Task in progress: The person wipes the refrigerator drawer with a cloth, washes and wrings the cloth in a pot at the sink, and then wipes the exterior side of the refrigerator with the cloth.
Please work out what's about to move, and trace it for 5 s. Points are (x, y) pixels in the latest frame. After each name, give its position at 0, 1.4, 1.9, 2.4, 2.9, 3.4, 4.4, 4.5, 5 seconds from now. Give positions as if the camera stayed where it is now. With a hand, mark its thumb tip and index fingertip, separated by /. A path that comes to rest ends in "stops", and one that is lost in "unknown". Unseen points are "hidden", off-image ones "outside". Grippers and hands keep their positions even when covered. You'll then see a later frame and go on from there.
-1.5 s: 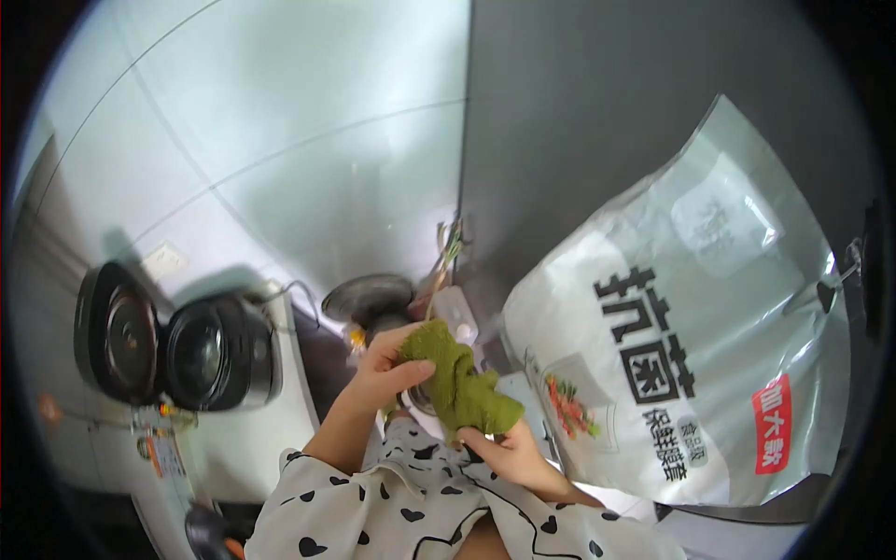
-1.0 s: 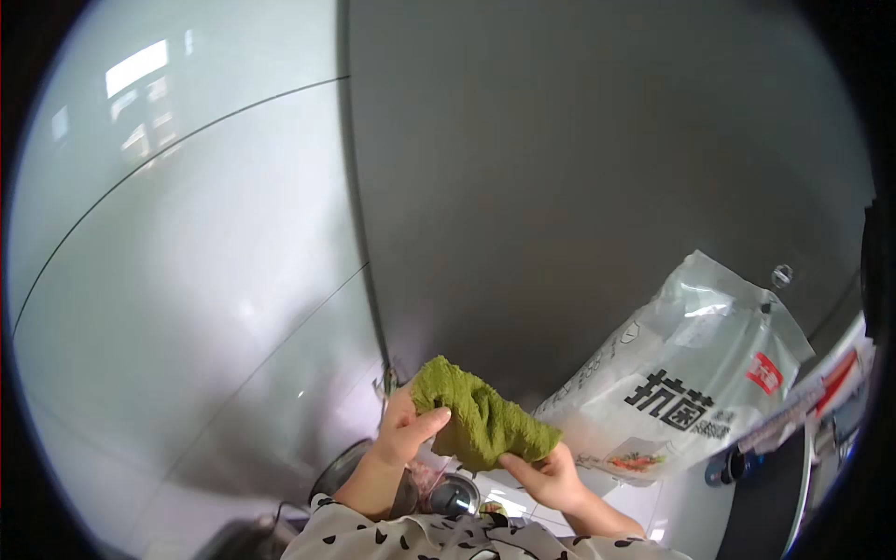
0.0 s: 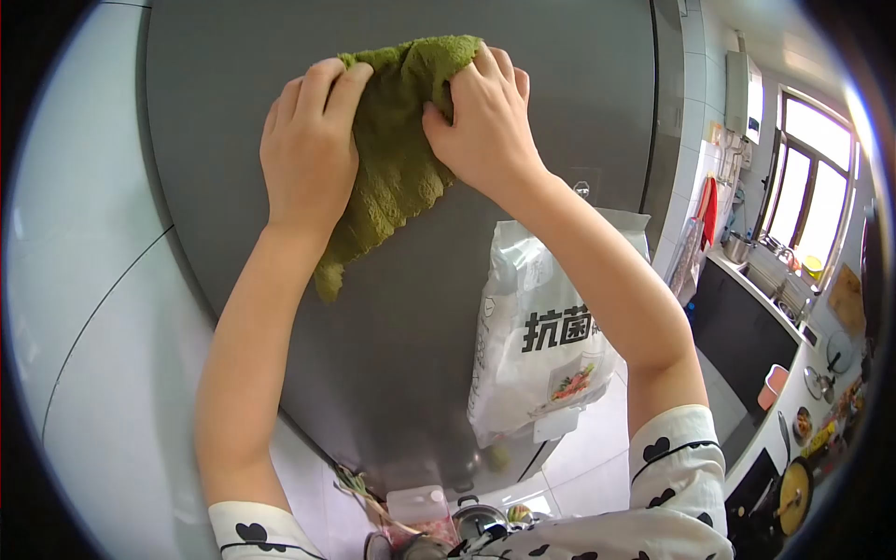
green cleaning cloth: (399, 133) outside (197, 81) (262, 242) (309, 30) outside (440, 74) (467, 45) (564, 0)
left hand: (345, 109)/(361, 66) outside (187, 43)/(162, 16) (288, 247)/(230, 222) (309, 14)/outside outside (435, 93)/(426, 23) (460, 50)/outside outside
right hand: (438, 108)/(448, 92) outside (175, 38)/(167, 2) (283, 288)/(240, 216) (316, 1)/outside outside (458, 89)/(440, 25) (482, 48)/outside outside

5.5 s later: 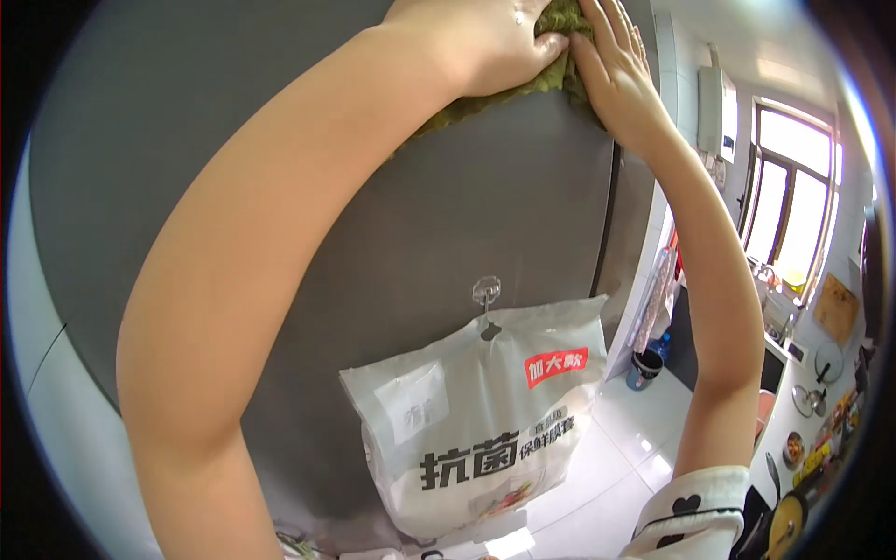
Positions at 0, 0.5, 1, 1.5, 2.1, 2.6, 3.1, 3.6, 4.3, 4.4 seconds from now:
green cleaning cloth: (557, 56) (558, 162) (544, 109) (538, 3) (545, 22) (586, 140) (597, 39) (605, 32) (633, 69) (642, 93)
left hand: (560, 34)/outside (551, 197)/(576, 103) (544, 138)/(544, 38) outside outside (572, 167)/(595, 85) (598, 8)/outside (610, 8)/outside (633, 97)/(647, 50) (633, 130)/(654, 89)
right hand: (580, 43)/outside (566, 194)/(588, 114) (549, 132)/(566, 45) outside outside (598, 159)/(613, 86) (612, 11)/outside outside (652, 79)/(655, 34) (656, 114)/(662, 72)

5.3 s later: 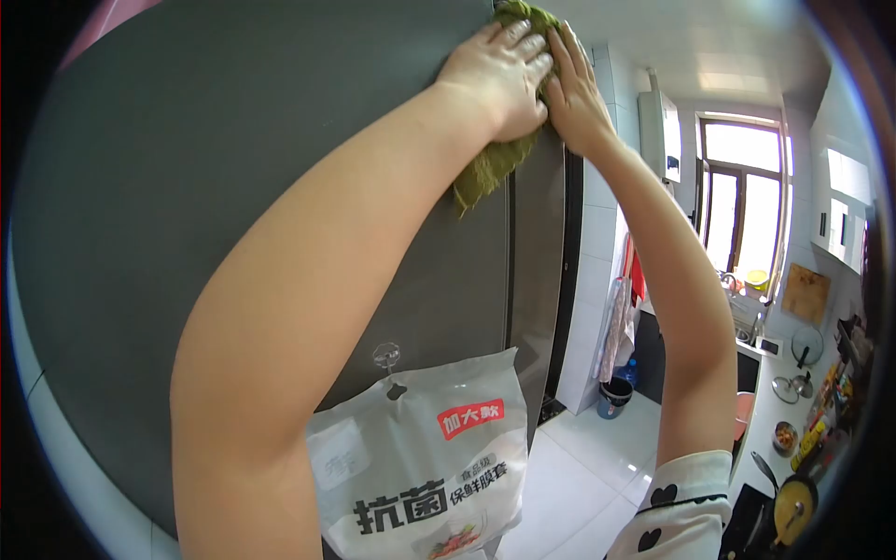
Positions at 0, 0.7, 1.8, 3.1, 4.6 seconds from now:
green cleaning cloth: (518, 109) (339, 82) (51, 212) (145, 483) (457, 291)
right hand: (547, 77)/(556, 31) (378, 11)/outside unknown

